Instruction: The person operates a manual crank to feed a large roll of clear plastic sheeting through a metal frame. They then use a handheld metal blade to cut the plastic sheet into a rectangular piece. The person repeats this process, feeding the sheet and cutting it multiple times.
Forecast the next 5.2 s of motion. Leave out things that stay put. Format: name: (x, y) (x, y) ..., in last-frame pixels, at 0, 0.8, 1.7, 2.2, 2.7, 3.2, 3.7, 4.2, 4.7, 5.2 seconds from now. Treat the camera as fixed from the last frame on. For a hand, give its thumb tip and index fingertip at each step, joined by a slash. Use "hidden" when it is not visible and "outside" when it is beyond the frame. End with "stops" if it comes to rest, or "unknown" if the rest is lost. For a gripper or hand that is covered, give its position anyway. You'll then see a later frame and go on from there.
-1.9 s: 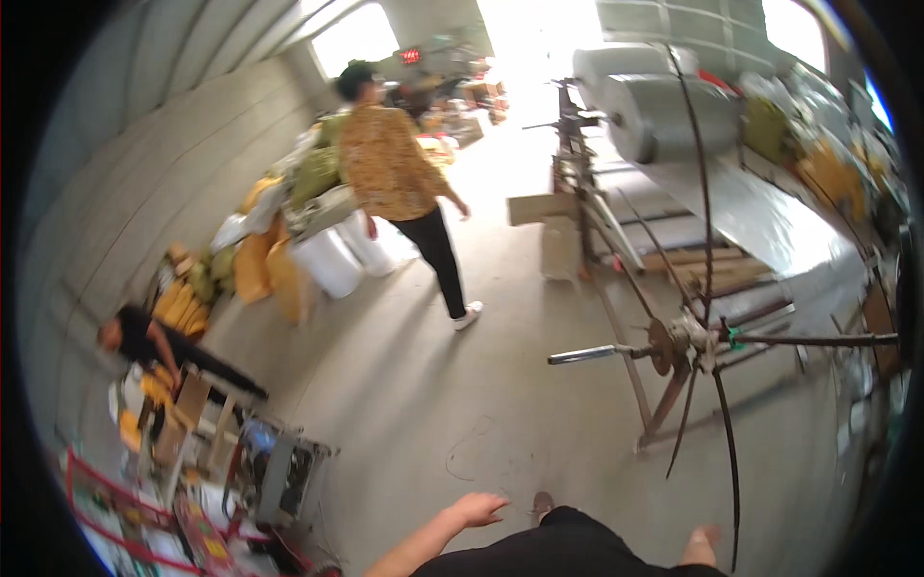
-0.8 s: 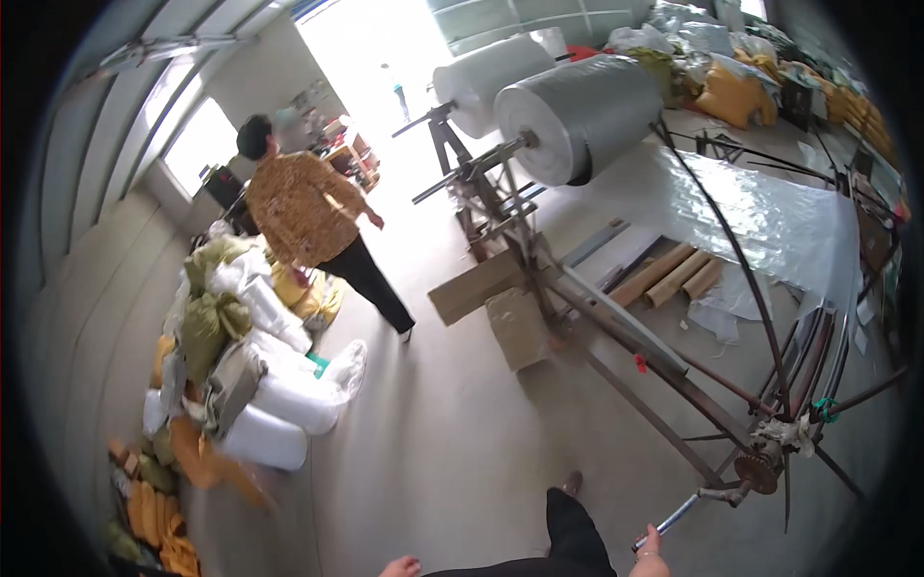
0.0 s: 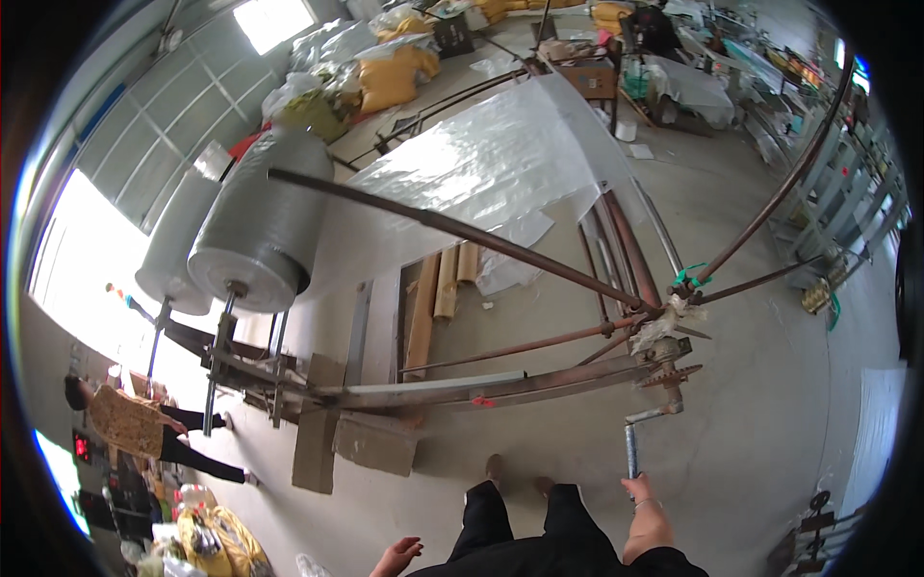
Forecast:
metal crank handle: (632, 452) (601, 473) (749, 472) (804, 419) (763, 418) (657, 459) (639, 498) (776, 471) (772, 429) (648, 461)
rusty spoked winding reel: (667, 312) (658, 317) (672, 320) (676, 316) (623, 311) (617, 301) (657, 308) (672, 318) (630, 312) (610, 302)
clear plastic sheeting: (469, 170) (490, 157) (539, 148) (553, 144) (530, 150) (512, 149) (503, 150) (526, 153) (543, 149) (504, 144)
left hand: (417, 545)/(417, 540) (480, 232)/(472, 195) (666, 483)/(689, 479) (727, 465)/(735, 461) (714, 449)/(730, 440) (604, 482)/(631, 468) (587, 492)/(600, 488) (701, 476)/(709, 477) (716, 451)/(725, 453) (611, 481)/(620, 476)
right hand: (620, 480)/(630, 480) (590, 498)/(605, 502) (667, 498)/(679, 490) (722, 479)/(733, 468) (712, 457)/(721, 449) (613, 488)/(626, 478) (589, 519)/(591, 513) (684, 515)/(689, 508) (652, 545)/(655, 545) (634, 554)/(636, 554)

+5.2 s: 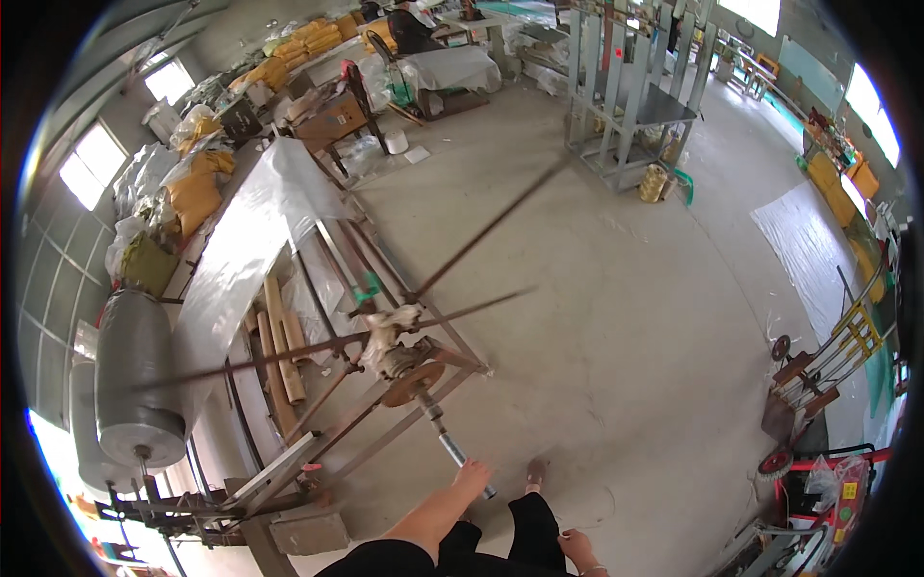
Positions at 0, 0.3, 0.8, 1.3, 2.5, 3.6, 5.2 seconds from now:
metal crank handle: (466, 464) (414, 491) (444, 445) (528, 392) (469, 423) (416, 489) (438, 479)
rusty spoked winding reel: (384, 329) (398, 319) (367, 358) (388, 326) (374, 351) (403, 316) (400, 316)
clear plastic sheeting: (248, 238) (231, 249) (192, 260) (243, 227) (204, 264) (229, 245) (228, 248)
left hand: (476, 485)/(484, 477) (425, 517)/(433, 511) (490, 489)/(506, 465) (540, 422)/(545, 404) (505, 452)/(519, 434) (433, 513)/(434, 507) (373, 540)/(372, 517)
right hand: (557, 537)/(564, 534) (515, 532)/(522, 525) (465, 499)/(472, 463) (535, 418)/(544, 395) (491, 464)/(500, 437) (571, 542)/(577, 542) (451, 513)/(464, 517)

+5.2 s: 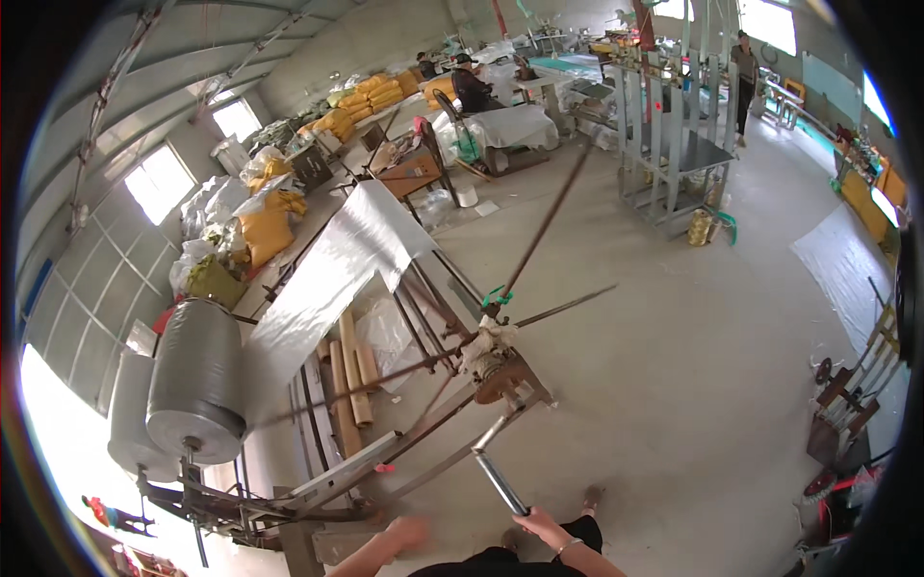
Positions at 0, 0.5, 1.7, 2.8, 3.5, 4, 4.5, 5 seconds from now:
metal crank handle: (502, 486) (497, 473) (509, 488) (575, 421) (479, 469) (605, 399) (536, 472) (485, 475)
rusty spoked winding reel: (479, 338) (463, 350) (473, 346) (450, 358) (462, 346) (470, 344) (460, 354) (463, 343)
clear plastic sheeting: (329, 267) (302, 275) (338, 265) (341, 265) (310, 271) (336, 260) (343, 270) (313, 269)
left hand: (432, 541)/(434, 520) (500, 489)/(522, 468) (513, 503)/(514, 501) (463, 555)/(461, 544) (444, 493)/(444, 464) (596, 410)/(626, 391) (537, 485)/(543, 477) (507, 510)/(513, 495)
right hand: (511, 517)/(523, 524) (524, 513)/(523, 523) (618, 527)/(626, 520) (573, 432)/(586, 428) (483, 507)/(499, 491) (645, 494)/(647, 493) (636, 522)/(645, 512) (502, 482)/(513, 455)

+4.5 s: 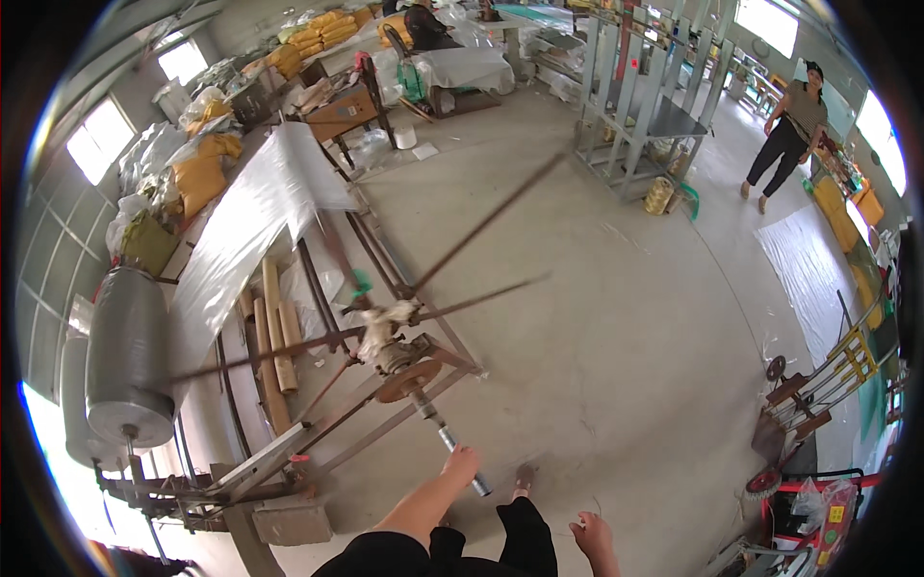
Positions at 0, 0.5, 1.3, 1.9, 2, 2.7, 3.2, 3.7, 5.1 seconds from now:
metal crank handle: (463, 460) (393, 495) (484, 432) (423, 467) (471, 445) (453, 466) (400, 463) (528, 393) (493, 444)
rusty spoked winding reel: (378, 325) (360, 339) (375, 321) (382, 333) (377, 336) (388, 317) (355, 341) (375, 327) (368, 331)
clear plastic sheeting: (248, 231) (188, 249) (251, 217) (196, 250) (192, 247) (241, 227) (177, 260) (230, 230) (258, 220)
left hand: (465, 474)/(471, 465) (420, 532)/(425, 519) outside/(356, 557) (417, 486)/(432, 464) (464, 459)/(488, 431) (458, 480)/(462, 471) (415, 518)/(413, 500) (384, 551)/(380, 539) (483, 441)/(492, 432)
right hand: (570, 526)/(581, 516) (411, 507)/(423, 477) (484, 444)/(497, 440) (440, 512)/(448, 480) (533, 497)/(538, 477) (552, 556)/(561, 548) (426, 493)/(432, 466) (527, 412)/(541, 401) (551, 575)/(553, 576)

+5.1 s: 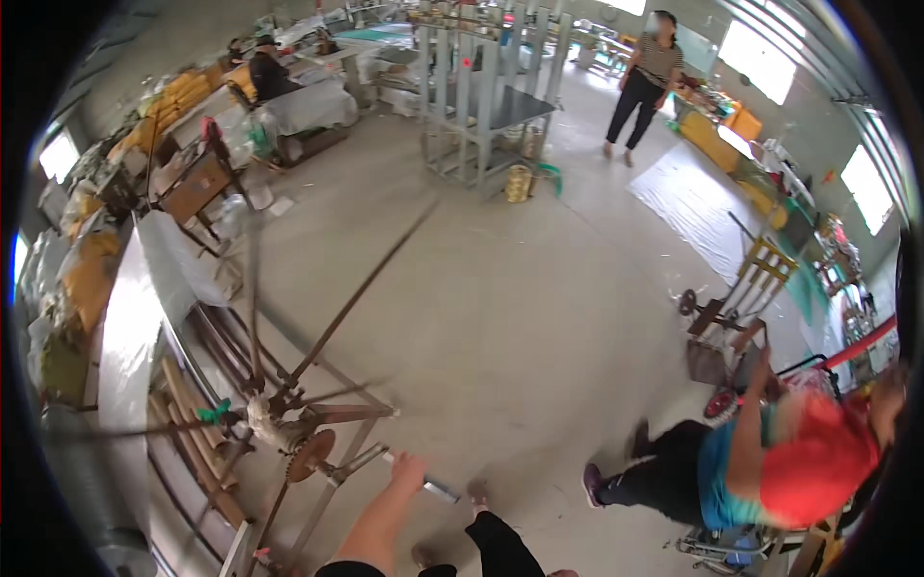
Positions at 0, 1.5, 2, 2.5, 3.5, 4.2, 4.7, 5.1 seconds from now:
metal crank handle: (423, 480) (386, 507) (367, 532) (431, 455) (424, 410) (337, 553) (435, 437) (405, 453)
rusty spoked winding reel: (267, 408) (282, 379) (256, 421) (259, 412) (270, 403) (265, 408) (266, 405) (260, 371)
clear plastic sheeting: (137, 325) (119, 334) (81, 383) (115, 333) (105, 348) (93, 359) (145, 303) (148, 281)
left hand: (412, 480)/(418, 468) outside (356, 531)/(360, 511) (430, 448)/(438, 433) outside outside/(322, 556) (414, 443)/(425, 415) (364, 523)/(365, 507)
right hand: (543, 574)/(546, 575) (397, 533)/(406, 513) (413, 557)/(410, 552) (568, 542)/(566, 546) (441, 433)/(440, 411) (346, 576)/(352, 562) (546, 541)/(551, 544) (521, 552)/(525, 553)

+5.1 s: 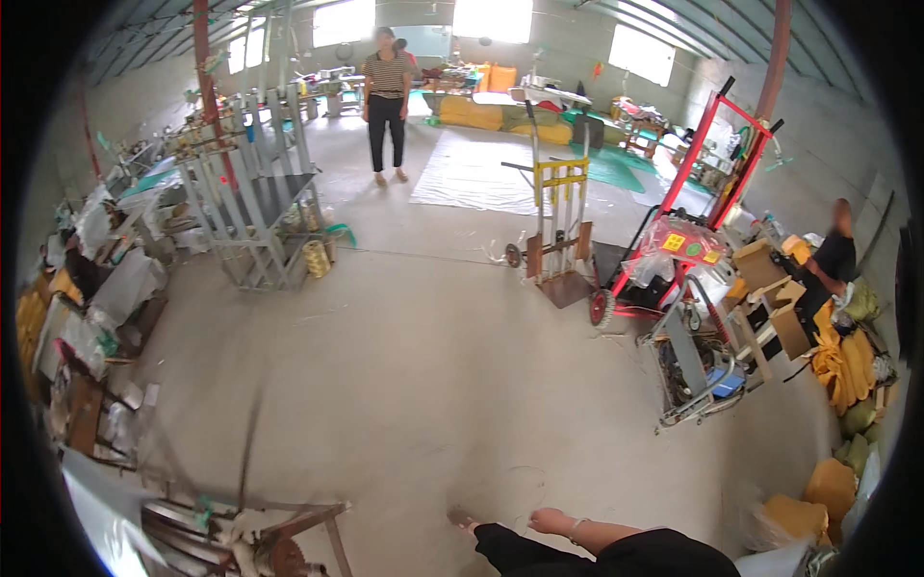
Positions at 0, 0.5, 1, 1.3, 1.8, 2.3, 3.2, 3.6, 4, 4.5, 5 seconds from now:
metal crank handle: (348, 522) (316, 564) (381, 543) outside (355, 516) (406, 570) (361, 486) outside outside (392, 519) outside
rusty spoked winding reel: (224, 541) (234, 565) (237, 558) (243, 539) (233, 560) (250, 550) (248, 558) (242, 537) (234, 564) (243, 567) (234, 563)
left hand: outside outside outside outside (362, 524)/(347, 493) (415, 571)/(412, 569) outside outside outside (392, 527)/(386, 513) outside
right hand: (526, 528)/(532, 526) outside/(324, 557) (398, 550)/(396, 538) outside (505, 480)/(506, 483) (543, 517)/(543, 509) (382, 497)/(366, 478) outside (429, 570)/(418, 569) (540, 506)/(541, 504) outside/(392, 576)

